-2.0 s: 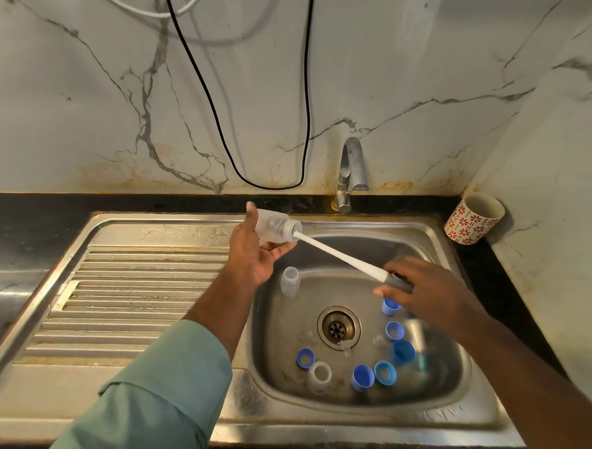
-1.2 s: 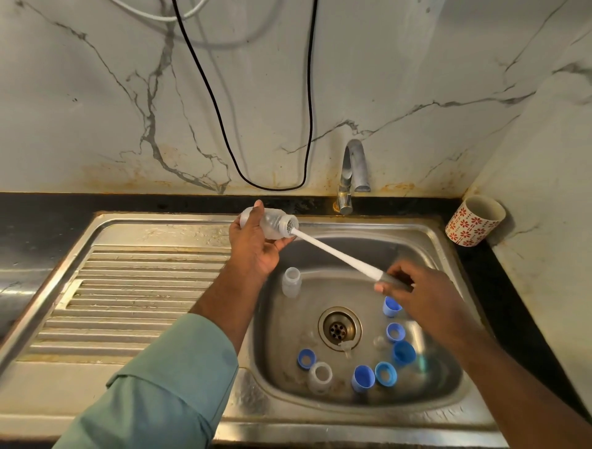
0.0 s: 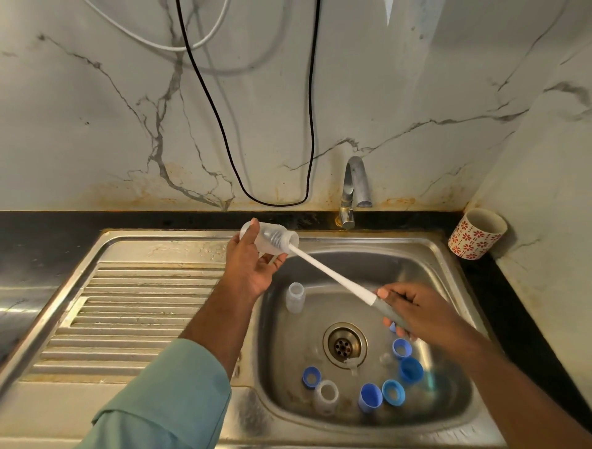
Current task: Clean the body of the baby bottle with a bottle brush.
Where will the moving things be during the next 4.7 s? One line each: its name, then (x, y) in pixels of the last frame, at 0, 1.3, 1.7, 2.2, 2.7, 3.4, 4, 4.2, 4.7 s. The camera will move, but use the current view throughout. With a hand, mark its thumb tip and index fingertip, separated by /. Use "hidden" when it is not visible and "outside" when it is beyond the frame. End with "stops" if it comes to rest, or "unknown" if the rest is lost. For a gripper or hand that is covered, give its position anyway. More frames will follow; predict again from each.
clear baby bottle body: (270, 239) (267, 245) (270, 242) (271, 244) (273, 244) (273, 235) (268, 232) (268, 226) (260, 225)
white and grey bottle brush: (353, 288) (359, 280) (359, 282) (354, 297) (360, 287) (356, 283) (355, 277) (340, 292) (357, 244)
left hand: (263, 221)/(256, 227) (265, 236)/(244, 237) (269, 233)/(247, 235) (270, 236)/(248, 236) (274, 234)/(250, 233) (273, 224)/(248, 224) (267, 222)/(247, 223) (264, 217)/(246, 219) (262, 215)/(243, 197)
right hand: (377, 291)/(372, 293) (375, 307)/(379, 286) (382, 294)/(384, 308) (372, 311)/(367, 327) (376, 302)/(377, 296) (371, 302)/(376, 307) (369, 296)/(376, 283) (357, 312)/(348, 329) (393, 258)/(395, 241)

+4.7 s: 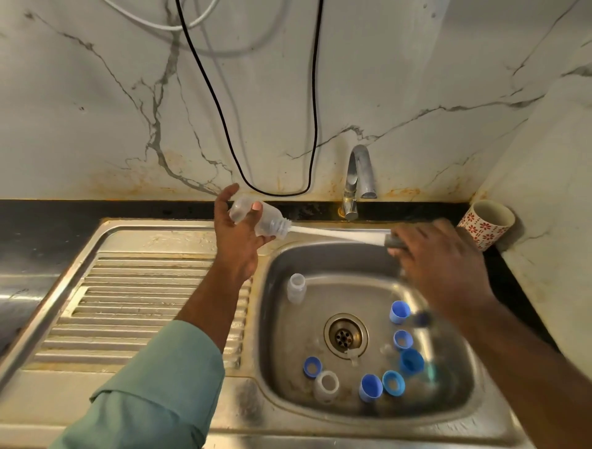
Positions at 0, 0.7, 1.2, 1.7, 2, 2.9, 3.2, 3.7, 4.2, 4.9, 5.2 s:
clear baby bottle body: (261, 217) (245, 202) (255, 221) (234, 219) (242, 224) (235, 208) (243, 217) (248, 213) (251, 219) (260, 233) (261, 232)
white and grey bottle brush: (361, 237) (319, 270) (357, 227) (327, 274) (356, 245) (360, 265) (374, 251) (361, 259) (361, 256) (355, 291) (359, 278)
left hand: (263, 206)/(244, 188) (247, 184)/(234, 172) (243, 200)/(247, 205) (220, 200)/(203, 200) (235, 203)/(225, 202) (221, 188)/(217, 200) (239, 193)/(222, 199) (246, 190)/(236, 195) (242, 197)/(249, 207) (255, 210)/(257, 223) (256, 214)/(255, 225)
right hand: (398, 251)/(400, 234) (340, 318)/(341, 287) (388, 229)/(385, 227) (347, 295)/(341, 288) (415, 285)/(397, 240) (386, 287)/(382, 292) (410, 268)/(410, 253) (382, 269)/(387, 281) (383, 272)/(388, 263) (377, 296)/(365, 315) (371, 297)/(379, 305)

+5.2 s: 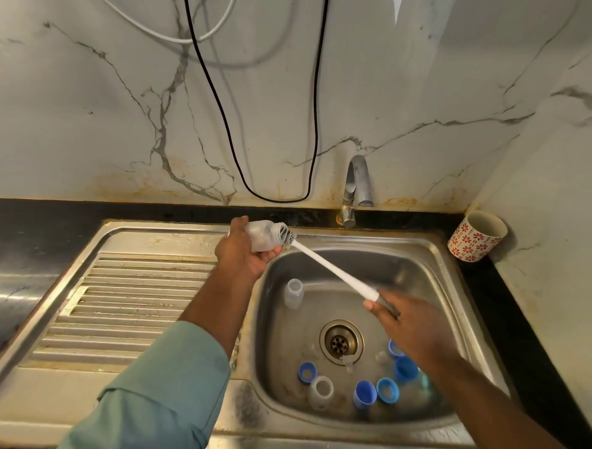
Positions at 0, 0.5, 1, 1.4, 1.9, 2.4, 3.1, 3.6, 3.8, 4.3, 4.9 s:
clear baby bottle body: (261, 236) (263, 233) (257, 234) (260, 239) (263, 237) (252, 245) (258, 246) (243, 226) (231, 216) (239, 235) (234, 231)
white and grey bottle brush: (355, 283) (350, 288) (347, 289) (353, 288) (353, 297) (348, 290) (348, 282) (335, 267) (312, 283) (351, 259) (303, 303)
left hand: (256, 218)/(255, 229) (259, 213)/(256, 220) (252, 212)/(250, 219) (257, 219)/(253, 223) (257, 216)/(253, 221) (247, 223)/(243, 228) (245, 222)/(257, 233) (240, 205)/(232, 196) (223, 192)/(213, 187) (236, 206)/(227, 206) (244, 222)/(216, 216)
right hand: (366, 302)/(374, 310) (369, 295)/(372, 326) (360, 305)/(366, 325) (374, 294)/(376, 317) (372, 301)/(368, 332) (361, 309)/(370, 321) (369, 299)/(382, 289) (361, 282)/(379, 266) (331, 319)/(335, 306) (410, 261)/(394, 241) (315, 363)/(308, 322)

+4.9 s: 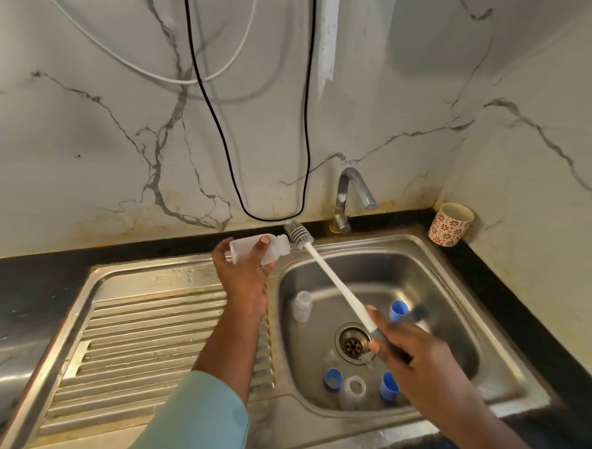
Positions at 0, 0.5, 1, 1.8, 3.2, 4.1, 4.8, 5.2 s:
clear baby bottle body: (258, 249) (280, 248) (269, 252) (265, 237) (299, 263) (297, 257) (289, 258) (302, 279)
white and grey bottle brush: (351, 298) (341, 286) (333, 288) (324, 292) (352, 302) (347, 296) (349, 293) (378, 318)
left hand: (269, 239)/(236, 238) (294, 237)/(260, 234) (275, 242)/(248, 249) (265, 223)/(249, 242) (312, 273)/(297, 246) (306, 267)/(295, 241) (298, 258)/(281, 237) (321, 282)/(296, 260)
right hand: (372, 349)/(363, 312) (351, 313)/(345, 284) (343, 314)/(337, 286) (337, 313)/(325, 287) (359, 323)/(352, 311) (347, 317)/(341, 309) (355, 305)/(342, 290) (382, 331)/(370, 315)

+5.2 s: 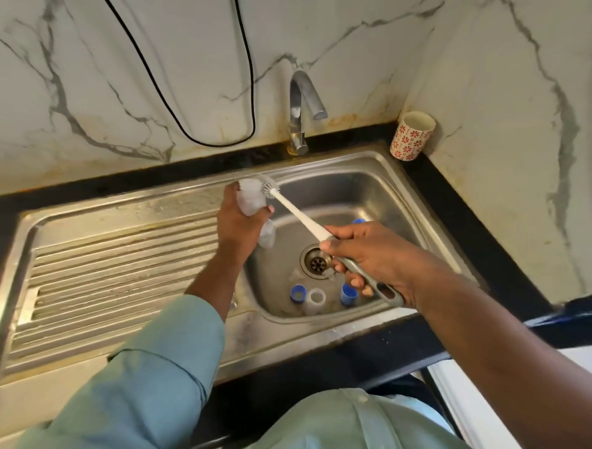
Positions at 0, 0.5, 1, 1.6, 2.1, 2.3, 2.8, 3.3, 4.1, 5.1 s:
clear baby bottle body: (252, 203) (292, 210) (290, 214) (283, 217) (279, 219) (281, 219) (275, 219) (287, 210) (256, 208) (234, 191)
white and grey bottle brush: (318, 231) (378, 225) (366, 233) (364, 240) (362, 242) (363, 247) (362, 242) (353, 228) (356, 228) (305, 218)
left hand: (272, 204)/(244, 183) (304, 221)/(285, 200) (309, 225)/(284, 204) (299, 225)/(273, 207) (294, 225)/(276, 207) (297, 229)/(277, 211) (295, 222)/(267, 207) (301, 213)/(281, 196) (256, 192)/(252, 196) (215, 171)/(220, 183)
right hand: (322, 243)/(311, 228) (388, 227)/(371, 221) (374, 236)/(358, 228) (373, 243)/(359, 241) (369, 247)/(356, 245) (369, 250)/(359, 255) (369, 244)/(367, 256) (362, 230)/(354, 236) (366, 231)/(349, 223) (321, 242)/(302, 231)

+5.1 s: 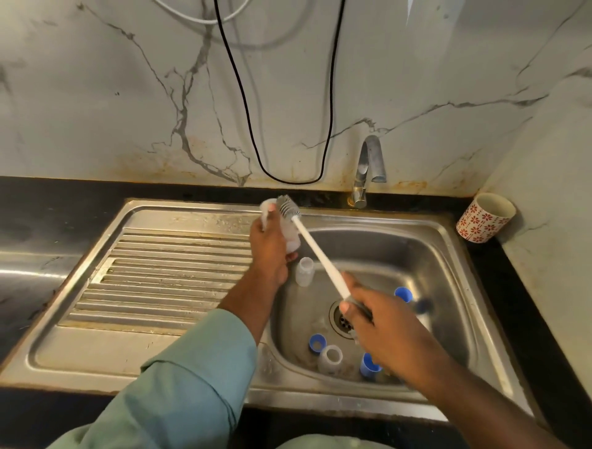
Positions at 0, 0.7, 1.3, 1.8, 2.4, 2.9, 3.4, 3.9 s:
clear baby bottle body: (282, 227) (282, 225) (287, 219) (276, 214) (290, 228) (278, 226) (307, 241) (282, 228)
white and grey bottle brush: (333, 273) (332, 264) (335, 260) (337, 269) (338, 267) (340, 287) (343, 276) (333, 279)
left hand: (271, 207)/(273, 217) (283, 206)/(279, 218) (282, 204)/(282, 214) (271, 199)/(274, 205) (284, 212)/(288, 221) (271, 212)/(269, 216) (295, 223)/(295, 226) (261, 215)/(273, 219)
right hand: (342, 302)/(327, 284) (340, 287)/(332, 262) (337, 286)/(333, 254) (344, 292)/(336, 283) (344, 289)/(335, 273) (348, 312)/(343, 279) (350, 302)/(342, 272) (340, 305)/(332, 274)

